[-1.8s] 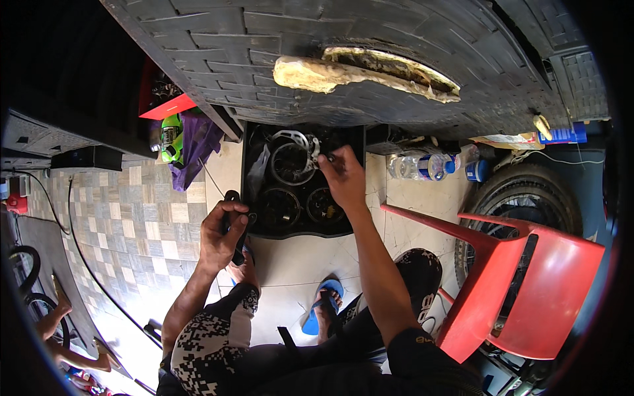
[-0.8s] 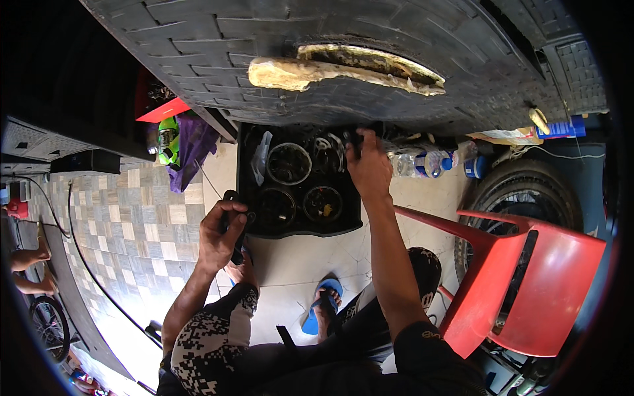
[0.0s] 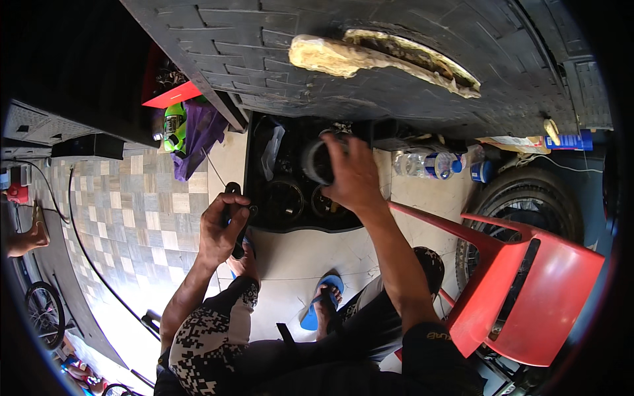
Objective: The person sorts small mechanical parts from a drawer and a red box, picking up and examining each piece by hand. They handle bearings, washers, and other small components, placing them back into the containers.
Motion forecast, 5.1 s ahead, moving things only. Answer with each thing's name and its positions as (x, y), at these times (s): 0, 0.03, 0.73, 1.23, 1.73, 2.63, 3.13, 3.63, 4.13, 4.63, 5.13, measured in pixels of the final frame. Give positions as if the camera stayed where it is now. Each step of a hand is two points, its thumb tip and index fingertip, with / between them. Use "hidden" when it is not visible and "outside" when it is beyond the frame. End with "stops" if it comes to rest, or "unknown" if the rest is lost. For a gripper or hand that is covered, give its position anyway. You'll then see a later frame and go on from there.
black hand tool: (235, 220) (234, 220) (233, 216) (233, 217) (235, 216) (235, 216) (235, 216) (235, 217) (226, 208) (219, 194) (209, 194)
round grey cup of small parts: (321, 161) (330, 161) (374, 158) (305, 158) stops
black plastic drawer: (306, 180) (306, 180) (306, 180) (306, 180) (306, 180) (306, 180) (306, 180) (306, 180) (306, 180) (315, 171) (313, 173)
left hand: (246, 210)/(246, 203) (245, 210)/(245, 203) (246, 207)/(245, 199) (246, 209)/(244, 201) (248, 207)/(247, 200) (247, 208)/(247, 200) (246, 207)/(246, 200) (247, 208)/(246, 200) (240, 203)/(238, 194) (235, 196)/(234, 188) (223, 198)/(223, 190)
right hand: (329, 185)/(329, 135) (336, 187)/(343, 135) (369, 182)/(397, 129) (310, 180)/(303, 133) (334, 188)/(323, 160) (326, 197)/(315, 184) (331, 183)/(311, 155) (338, 172)/(340, 150) (329, 232)/(331, 216) (312, 221)/(310, 213) (314, 218)/(316, 200)

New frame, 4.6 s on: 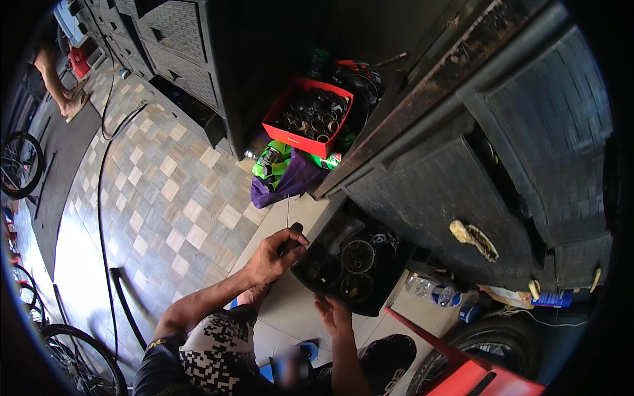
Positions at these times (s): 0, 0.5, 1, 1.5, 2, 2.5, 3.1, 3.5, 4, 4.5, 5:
black hand tool: (289, 241) (277, 234) (261, 223) (289, 195) (289, 161) (261, 195) (212, 309) (231, 278) (253, 240) (225, 240) (247, 246)
black plastic drawer: (352, 261) (352, 263) (355, 254) (371, 232) (365, 230) stops
red box of parts: (310, 115) (310, 115) (310, 115) (309, 116) (309, 115) (284, 137) (259, 260) (294, 271) stops
left hand: (302, 251)/(303, 243) (289, 245)/(290, 239) (273, 230)/(274, 226) (299, 145)/(303, 166) (291, 130)/(298, 147) (262, 164)/(266, 172) (223, 279)/(227, 282) (258, 267)/(251, 267) (256, 253)/(254, 253) (236, 253)/(235, 251) (255, 261)/(254, 257)
right hand: (326, 297)/(326, 290) (331, 295)/(339, 283) (345, 281)/(351, 270) (364, 248)/(362, 242) (356, 285)/(351, 279) (333, 263)/(335, 251) (299, 276)/(304, 255) (308, 298)/(313, 285) (308, 303)/(321, 302) (279, 287)/(279, 253) (309, 280)/(309, 265)

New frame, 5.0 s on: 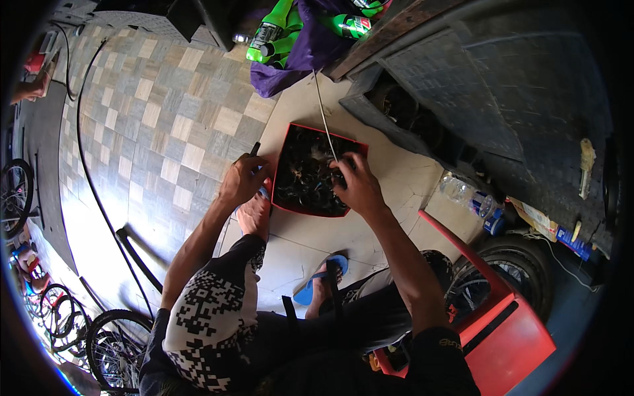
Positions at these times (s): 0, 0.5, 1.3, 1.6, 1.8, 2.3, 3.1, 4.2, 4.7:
bunch of dark metal parts: hidden (334, 158) (374, 174) (397, 176) (390, 175) (381, 176) stops
handful of metal rings and parts: hidden hidden hidden hidden hidden hidden (301, 162) (331, 169) (386, 177)
right hand: (336, 183)/(334, 164) (316, 188)/(315, 147) (368, 167)/(378, 156) (395, 168)/(404, 162) (390, 171)/(399, 166) (385, 182)/(399, 171) (286, 182)/(284, 156) (327, 171)/(333, 152) (383, 178)/(396, 164)

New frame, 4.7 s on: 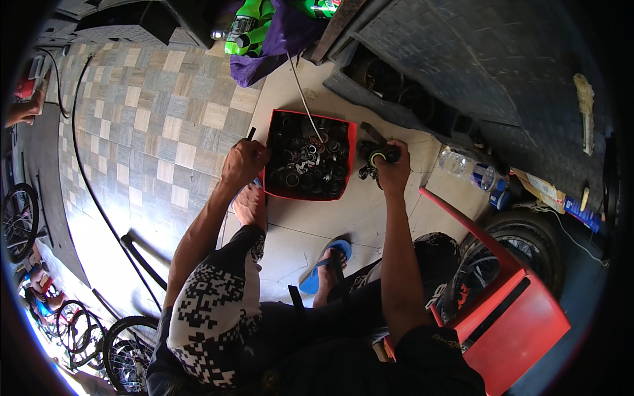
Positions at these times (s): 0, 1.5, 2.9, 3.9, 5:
black hand tool: (250, 137) (230, 135) hidden (259, 217) (276, 168)
left hand: (268, 153)/(261, 152) (248, 150)/(249, 145) (290, 192)/(294, 183) (292, 192)/(297, 189) (296, 199)/(296, 190)
right hand: (378, 157)/(390, 142) (294, 170)/(295, 167) (307, 197)/(310, 193) (307, 204)/(312, 181) (309, 200)/(315, 191)

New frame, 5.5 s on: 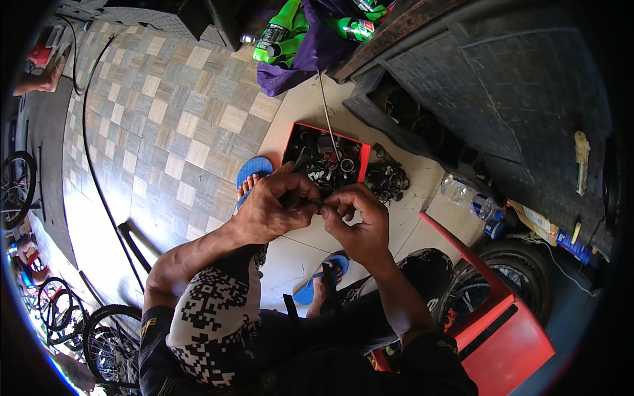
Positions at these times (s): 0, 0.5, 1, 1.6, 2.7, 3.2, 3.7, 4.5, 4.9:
black hand tool: (295, 178) (264, 151) (219, 151) (220, 158) (229, 156) (231, 158) (232, 157) (242, 158) (243, 158)
small round bearing: (319, 203) (291, 168) (244, 163) (246, 172) (256, 172) (258, 174) (259, 173) (266, 177) (267, 178)
left hand: (311, 211)/(312, 202) (285, 176)/(284, 166) (241, 166)/(241, 162) (243, 175)/(240, 172) (252, 178)/(247, 173) (254, 179)/(250, 174) (255, 180)/(250, 175) (264, 184)/(260, 177) (265, 185)/(261, 178)
right hand: (324, 211)/(330, 204) (349, 183)/(353, 171) (319, 187)/(309, 177) (315, 198)/(316, 188) (307, 196)/(297, 191) (321, 192)/(315, 187) (334, 193)/(323, 189) (322, 205)/(317, 196) (336, 213)/(335, 204)

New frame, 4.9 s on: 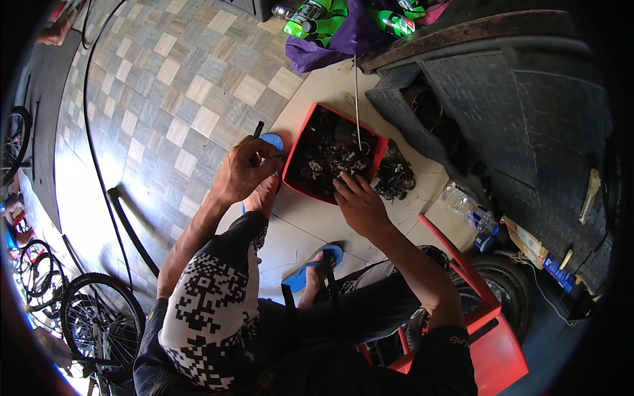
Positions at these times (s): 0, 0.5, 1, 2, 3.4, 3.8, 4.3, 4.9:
right hand: (341, 203)/(341, 194) (341, 188)/(338, 173) (338, 194)/(327, 180) (301, 184)/(298, 163) (331, 179)/(329, 167) (335, 184)/(327, 174) (334, 181)/(333, 172) (319, 180)/(320, 175)

